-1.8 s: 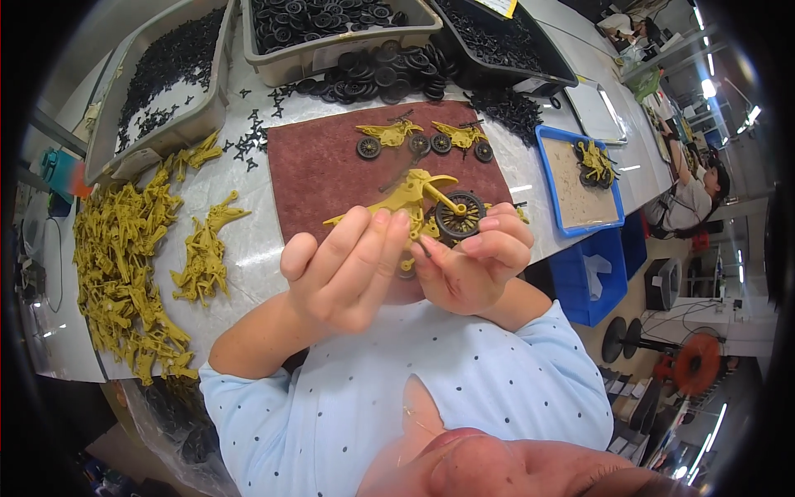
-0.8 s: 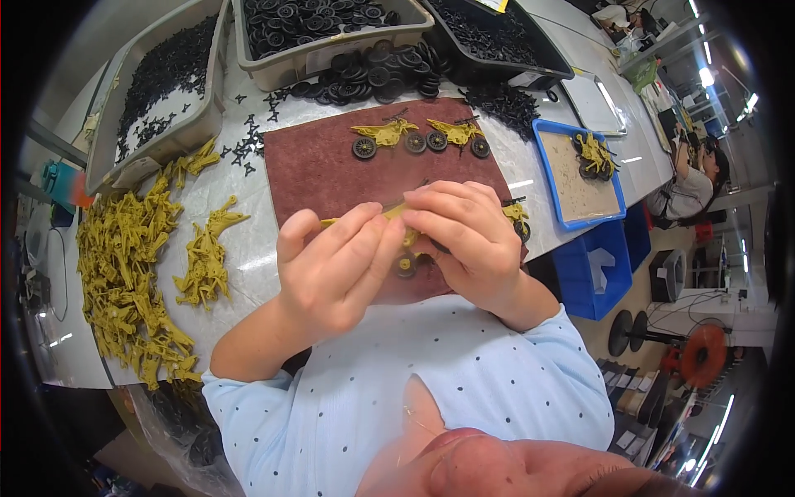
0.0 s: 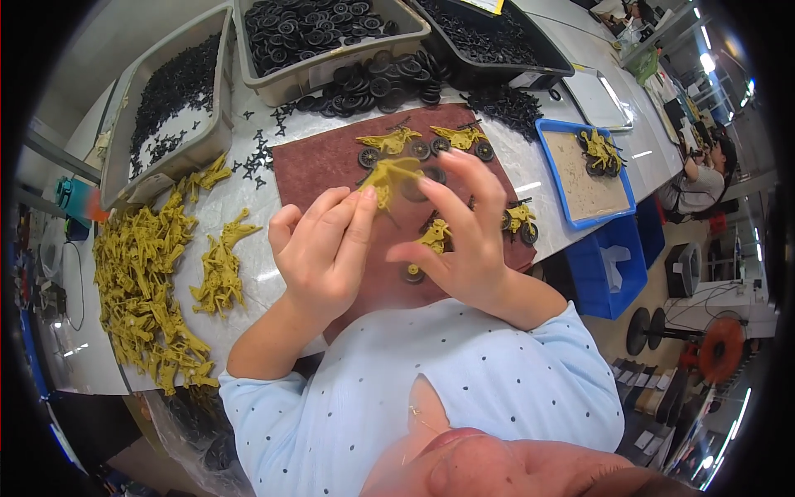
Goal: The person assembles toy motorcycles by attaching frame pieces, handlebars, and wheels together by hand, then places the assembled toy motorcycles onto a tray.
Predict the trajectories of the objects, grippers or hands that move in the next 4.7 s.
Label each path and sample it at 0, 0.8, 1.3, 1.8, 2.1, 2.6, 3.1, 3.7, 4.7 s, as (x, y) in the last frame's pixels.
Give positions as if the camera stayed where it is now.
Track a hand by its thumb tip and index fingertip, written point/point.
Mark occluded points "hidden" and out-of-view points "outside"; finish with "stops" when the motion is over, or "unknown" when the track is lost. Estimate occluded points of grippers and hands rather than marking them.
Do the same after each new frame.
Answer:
yellow toy motorcycle: (388, 180) (371, 215) (370, 221) (372, 217) (367, 220) (401, 242) stops
yellow motorcycle frame half: (234, 232) (234, 232) (234, 232) (234, 232) (234, 232) (234, 232) (266, 222) (429, 179) (376, 228)
left hand: (364, 227)/(368, 196) (382, 229)/(395, 208) (383, 233)/(398, 218) (376, 224)/(389, 213) (376, 232)/(369, 208) (369, 237)/(360, 215) (257, 223)/(263, 208) (401, 203)/(425, 183) (378, 256)/(383, 238)
right hand: (396, 246)/(410, 203) (405, 235)/(412, 215) (407, 236)/(410, 228) (401, 246)/(403, 236) (479, 195)/(476, 169) (501, 186)/(493, 162) (479, 170)/(475, 148) (405, 149)/(386, 156) (404, 268)/(381, 227)

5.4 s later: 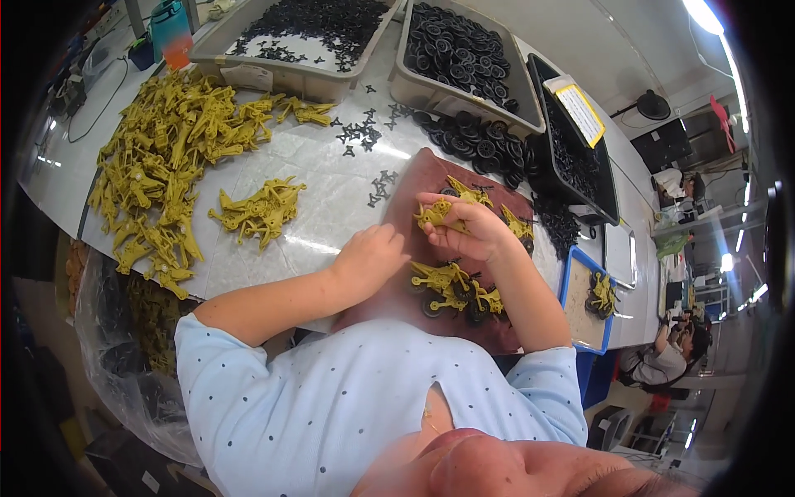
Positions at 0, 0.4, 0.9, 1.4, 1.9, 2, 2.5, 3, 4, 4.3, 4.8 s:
yellow motorcycle frame half: (437, 215) (445, 221) (440, 215) (444, 217) (431, 166) (440, 157) (505, 246) (529, 241) (486, 190) (468, 185) (488, 200)
left hand: (393, 253)/(394, 239) (378, 212)/(394, 189) (366, 172)/(379, 159) (367, 152)/(378, 136) (412, 199)/(405, 193) (417, 214)/(412, 207) (398, 212)/(390, 178) (499, 238)/(499, 242) (456, 184)/(479, 166) (444, 181)/(467, 164) (465, 197)/(484, 179)
right hand: (443, 222)/(422, 204) (457, 230)/(429, 206) (451, 224)/(424, 198) (460, 213)/(432, 193) (430, 157)/(409, 142) (437, 141)/(416, 135) (542, 217)/(495, 209) (534, 234)/(537, 205) (492, 194)/(490, 187) (474, 185)/(476, 180) (500, 198)/(498, 196)

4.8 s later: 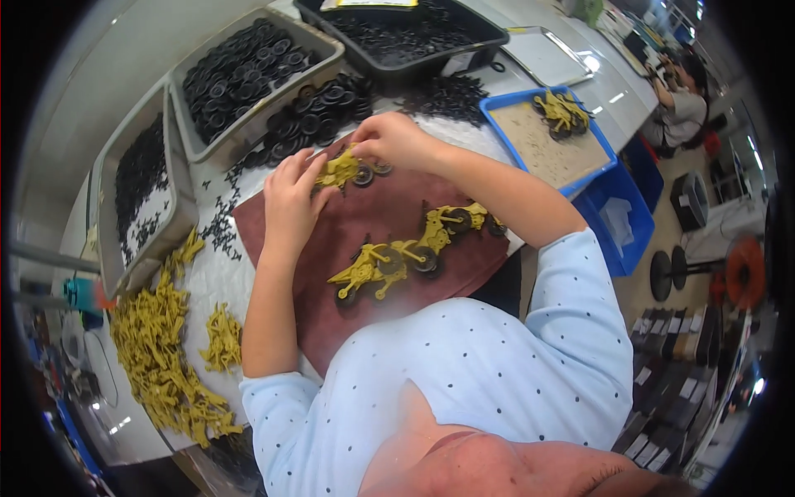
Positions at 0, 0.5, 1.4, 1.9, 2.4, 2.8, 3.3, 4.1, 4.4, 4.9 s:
yellow toy motorcycle: (344, 169) (339, 172) (342, 171) (344, 172) (343, 172) (344, 172) (332, 180) (321, 227) stops
yellow motorcycle frame half: (339, 169) (335, 173) (339, 172) (341, 173) (340, 174) (341, 174) (329, 181) (314, 229) stops
left hand: (325, 185)/(320, 158) (325, 186)/(319, 165) (330, 184)/(326, 167) (332, 187)/(329, 170) (332, 189)/(329, 172) (335, 191)/(330, 172) (325, 200)/(320, 184) (313, 250)/(302, 228) stops
right hand: (352, 152)/(354, 150) (342, 155)/(347, 155) (346, 167)/(353, 149) (347, 170)/(355, 153) (346, 172)/(354, 154) (347, 170)/(353, 152) (341, 170)/(340, 158) (323, 231)/(322, 204) stops

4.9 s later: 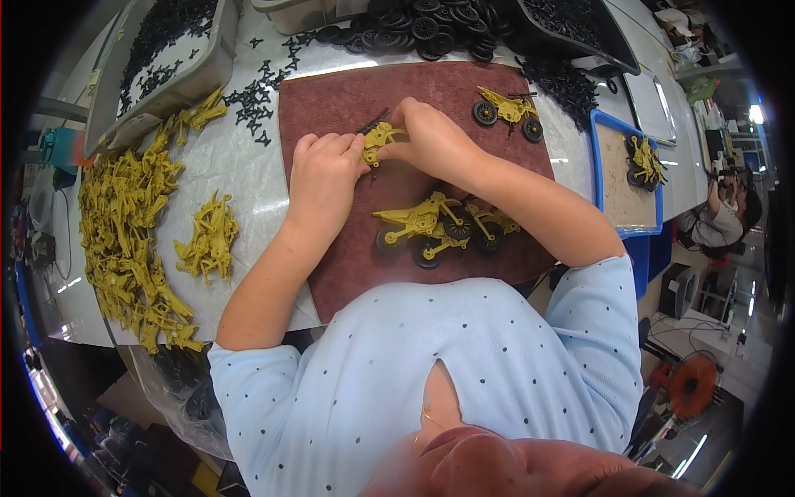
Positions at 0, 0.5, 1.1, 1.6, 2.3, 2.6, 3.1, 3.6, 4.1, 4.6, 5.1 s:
yellow toy motorcycle: (376, 142) (379, 141) (373, 137) (414, 154) (458, 237) (466, 252) (463, 258) (451, 196) (460, 197) (424, 231) (417, 223)
left hand: (363, 167)/(363, 138) (367, 166)/(367, 140) (362, 157)/(360, 134) (384, 196)/(385, 160) (431, 253)/(440, 227) (431, 269)/(443, 240) (422, 274)/(437, 245) (410, 228)/(421, 194) (437, 237)/(434, 199) (438, 246)/(430, 201) (431, 234)/(416, 193)
right hand: (384, 152)/(400, 120) (378, 155)/(398, 124) (370, 128)/(389, 117) (412, 181)/(397, 141) (437, 266)/(455, 218) (444, 282)/(466, 234) (450, 288)/(462, 247) (453, 299)/(504, 242) (473, 226)/(480, 219) (464, 245)/(466, 242) (438, 268)/(454, 225)

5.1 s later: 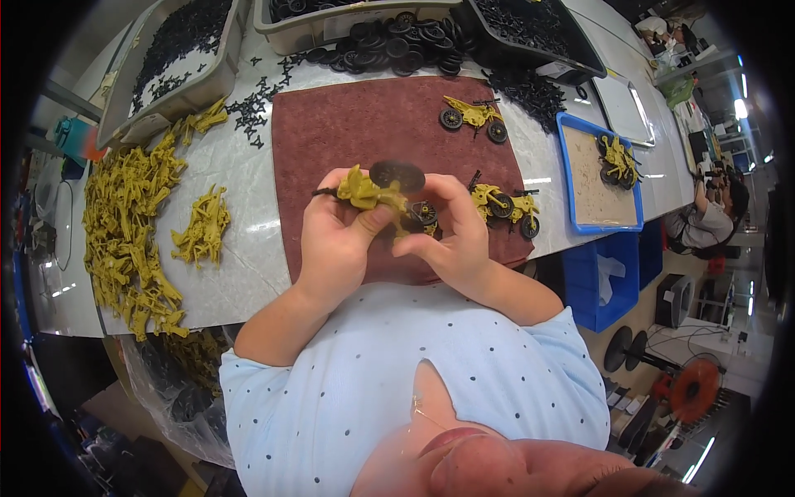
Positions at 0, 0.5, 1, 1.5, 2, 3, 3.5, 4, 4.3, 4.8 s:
yellow toy motorcycle: (376, 199) (378, 208) (384, 211) (396, 220) (400, 234) (404, 232) (400, 227) (407, 230) (398, 221) (403, 215)
left hand: (389, 207)/(377, 176) (376, 231)/(374, 186) (387, 226)/(380, 190) (394, 226)/(390, 204) (411, 253)/(394, 215) (412, 257)/(396, 214) (412, 248)/(390, 209) (421, 247)/(400, 210) (400, 203)/(396, 179) (401, 222)/(412, 209)
right hand: (396, 239)/(410, 200) (386, 224)/(396, 196) (391, 233)/(403, 198) (411, 240)/(422, 205) (429, 237)/(432, 215) (441, 236)/(450, 223) (416, 244)/(425, 204) (423, 246)/(435, 213) (436, 205)/(429, 203) (433, 231)/(418, 212)

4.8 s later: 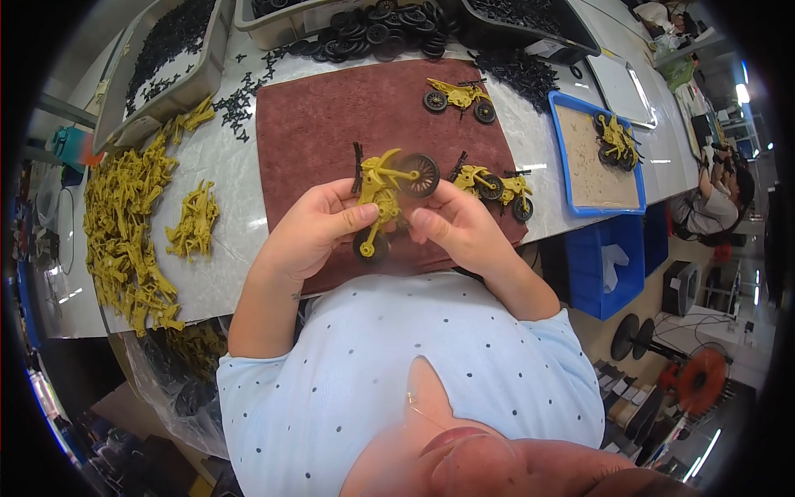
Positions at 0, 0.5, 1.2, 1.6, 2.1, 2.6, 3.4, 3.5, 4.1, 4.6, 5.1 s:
yellow toy motorcycle: (381, 199) (395, 212) (392, 238) (387, 239) (398, 203) (387, 186) (390, 171) (389, 170) (435, 149) (414, 157) (409, 161)
yellow motorcycle frame half: hidden hidden hidden hidden hidden hidden hidden (200, 212) (202, 206) (205, 198) (207, 197)
left hand: (377, 205)/(392, 193) (376, 210)/(402, 205) (389, 205)/(398, 240) (386, 205)/(394, 240) (398, 230)/(385, 203) (357, 183)/(362, 172) (352, 146)/(368, 160) (352, 143)/(369, 156) (210, 210)/(195, 198) (212, 190)/(201, 176) (187, 156)/(185, 148)
right hand: (412, 214)/(399, 195) (426, 230)/(406, 218) (414, 235)/(407, 194) (413, 240)/(412, 213) (420, 212)/(411, 171) (404, 177)/(403, 157) (414, 136)/(400, 151) (416, 134)/(402, 145) (443, 149)/(447, 118) (431, 161)/(434, 126) (398, 142)/(395, 119)

